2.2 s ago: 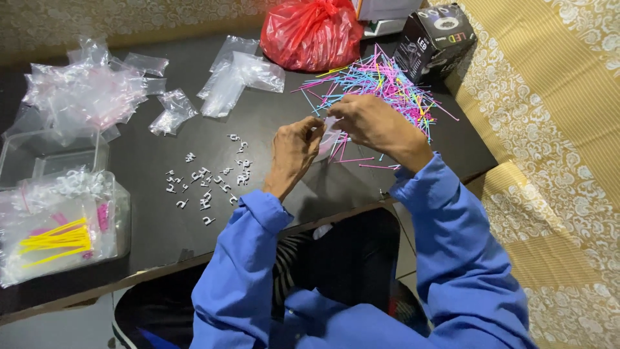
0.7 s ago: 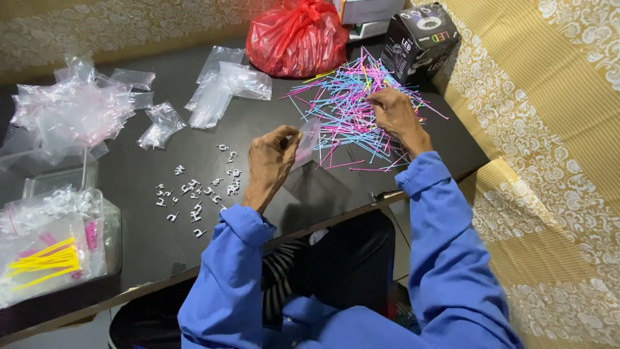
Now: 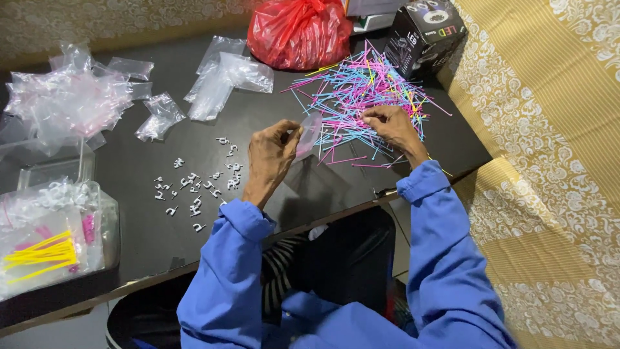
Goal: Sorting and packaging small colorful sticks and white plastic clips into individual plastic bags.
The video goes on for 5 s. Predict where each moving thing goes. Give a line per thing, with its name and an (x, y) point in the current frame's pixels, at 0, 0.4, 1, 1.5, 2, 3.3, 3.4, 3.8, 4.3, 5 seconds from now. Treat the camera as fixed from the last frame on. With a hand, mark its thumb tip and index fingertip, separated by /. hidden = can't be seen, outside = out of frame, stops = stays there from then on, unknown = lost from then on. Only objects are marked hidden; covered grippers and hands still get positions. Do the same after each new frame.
pink plastic sticks: hidden hidden hidden hidden hidden (354, 105) (339, 105) hidden hidden hidden
left hand: (301, 129)/(302, 130) (299, 129)/(302, 129) (297, 128)/(299, 129) (296, 129)/(298, 128) (296, 129)/(299, 129) (303, 123)/(304, 125) (306, 123)/(307, 125) (309, 119)/(311, 121) (298, 121)/(300, 122) (297, 121)/(298, 122)
right hand: (365, 120)/(361, 116) (372, 121)/(369, 115) (360, 136)/(356, 132) (359, 128)/(354, 121) (365, 134)/(360, 128) (343, 113)/(347, 104) (330, 111)/(333, 105) (333, 110)/(326, 102) (345, 122)/(339, 118) (363, 128)/(358, 120)

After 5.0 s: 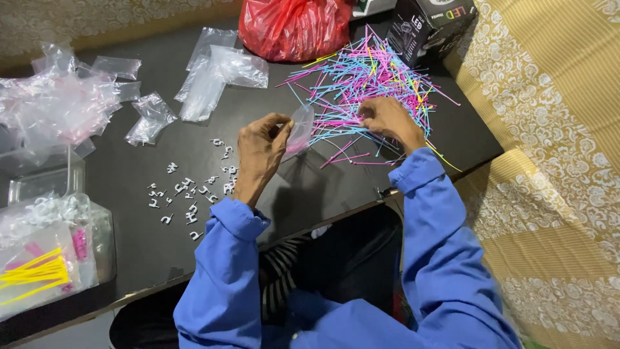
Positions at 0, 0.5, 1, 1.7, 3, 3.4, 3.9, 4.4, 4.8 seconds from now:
right hand: (364, 123)/(358, 115) (357, 117)/(361, 112) (357, 99)/(355, 95) (366, 101)/(361, 100) (375, 106)/(372, 100) (376, 100)/(373, 93) (351, 125)/(343, 120) (362, 96)/(360, 85) (352, 93)/(353, 90)

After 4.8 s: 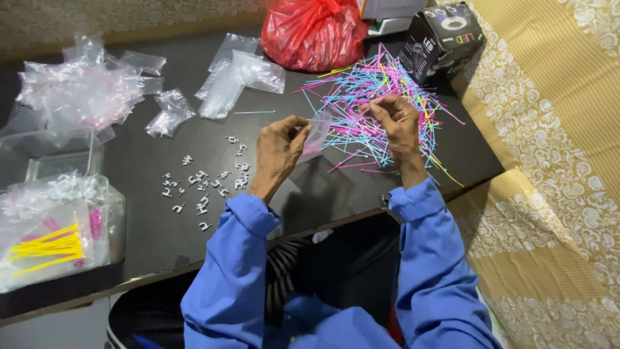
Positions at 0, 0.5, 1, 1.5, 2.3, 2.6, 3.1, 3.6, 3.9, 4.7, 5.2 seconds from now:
small clear plastic bag with pink sticks: (316, 136) (318, 137) (315, 137) (310, 136) (306, 131) (305, 128) (301, 129) (305, 133) (309, 132) stops
left hand: (309, 127)/(310, 126) (314, 126)/(316, 127) (308, 126)/(311, 127) (303, 128)/(304, 128) (299, 124)/(301, 124) (298, 119)/(300, 121) (292, 120)/(295, 122) (297, 121)/(297, 123) (301, 122)/(302, 123) stops
right hand: (367, 102)/(368, 100) (326, 124)/(323, 118) (369, 125)/(366, 122) (383, 118)/(379, 116) (364, 126)/(361, 122) (375, 118)/(370, 112) (396, 137)/(393, 127) (392, 135)/(381, 129) (385, 123)/(377, 113) (396, 128)/(392, 124) (398, 127)/(391, 122)

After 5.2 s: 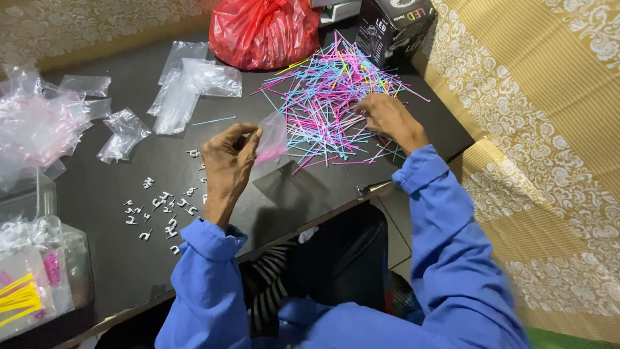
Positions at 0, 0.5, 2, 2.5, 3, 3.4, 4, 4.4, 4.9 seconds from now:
small clear plastic bag with pink sticks: (270, 139) (269, 140) (269, 140) (269, 140) (270, 143) (283, 145) stops
pink plastic sticks: hidden hidden (359, 92) (325, 88) hidden hidden hidden hidden hidden
left hand: (259, 131)/(262, 132) (258, 132)/(260, 132) (258, 133)/(261, 133) (260, 133)/(261, 133) (262, 133)/(264, 135) (274, 134)/(276, 135) stops
right hand: (365, 116)/(358, 112) (371, 109)/(366, 106) (351, 98)/(350, 88) (314, 96)/(321, 92) (270, 130)/(264, 117) (290, 127)/(280, 121) (400, 129)/(389, 121) (381, 123)/(379, 123) (379, 114)/(373, 107)

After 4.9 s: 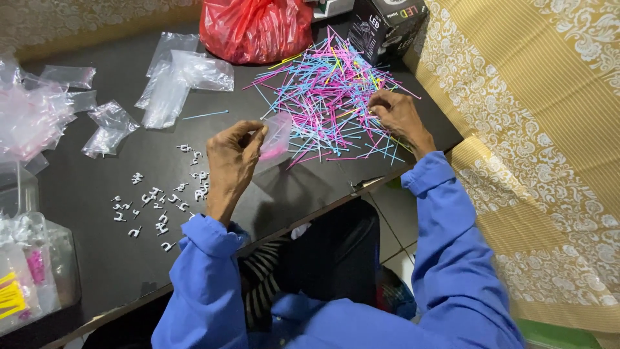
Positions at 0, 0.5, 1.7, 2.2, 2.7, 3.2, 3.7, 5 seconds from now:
small clear plastic bag with pink sticks: (276, 139) (275, 139) (263, 138) (261, 140) (264, 139) (263, 139) (261, 140) (256, 138)
left hand: (266, 130)/(267, 130) (264, 130)/(266, 130) (253, 131)/(254, 131) (252, 131)/(252, 131) (254, 129)/(254, 130) (253, 129)/(255, 129) stops
right hand: (371, 110)/(365, 103) (365, 117)/(366, 114) (350, 130)/(345, 122) (348, 118)/(341, 116) (348, 103)/(346, 99) (359, 98)/(355, 95) (343, 131)/(342, 129) (260, 124)/(252, 107)

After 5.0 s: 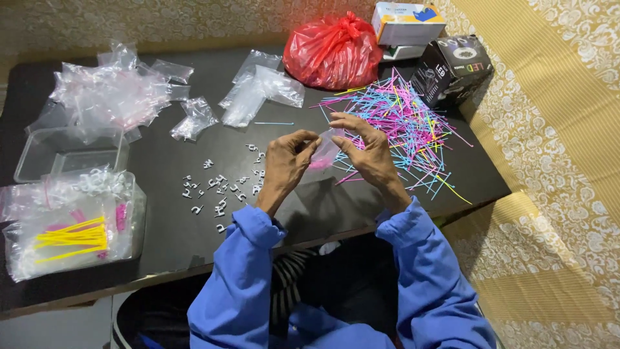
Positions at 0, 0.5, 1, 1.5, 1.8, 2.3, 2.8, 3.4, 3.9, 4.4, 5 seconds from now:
small clear plastic bag with pink sticks: (325, 150) (317, 157) (308, 133) (300, 131) (303, 134) (303, 142) (302, 146) (296, 145) (293, 146) (309, 130) (315, 129)
left hand: (320, 141)/(321, 141) (312, 135)/(310, 130) (304, 144)/(299, 142) (285, 134)/(285, 134) (288, 137)/(285, 133) (287, 137)/(286, 134) (284, 136)/(283, 133) (279, 134)/(277, 132) (275, 132)/(273, 132) (296, 143)/(290, 140) (300, 147)/(290, 142)
right hand: (333, 139)/(330, 123) (320, 162)/(318, 157) (312, 141)/(312, 133) (307, 149)/(308, 148) (311, 137)/(309, 140) (313, 136)/(315, 139) (317, 134)/(314, 128) (302, 158)/(303, 133) (302, 161)/(300, 137) (310, 143)/(313, 130) (307, 147)/(314, 132)

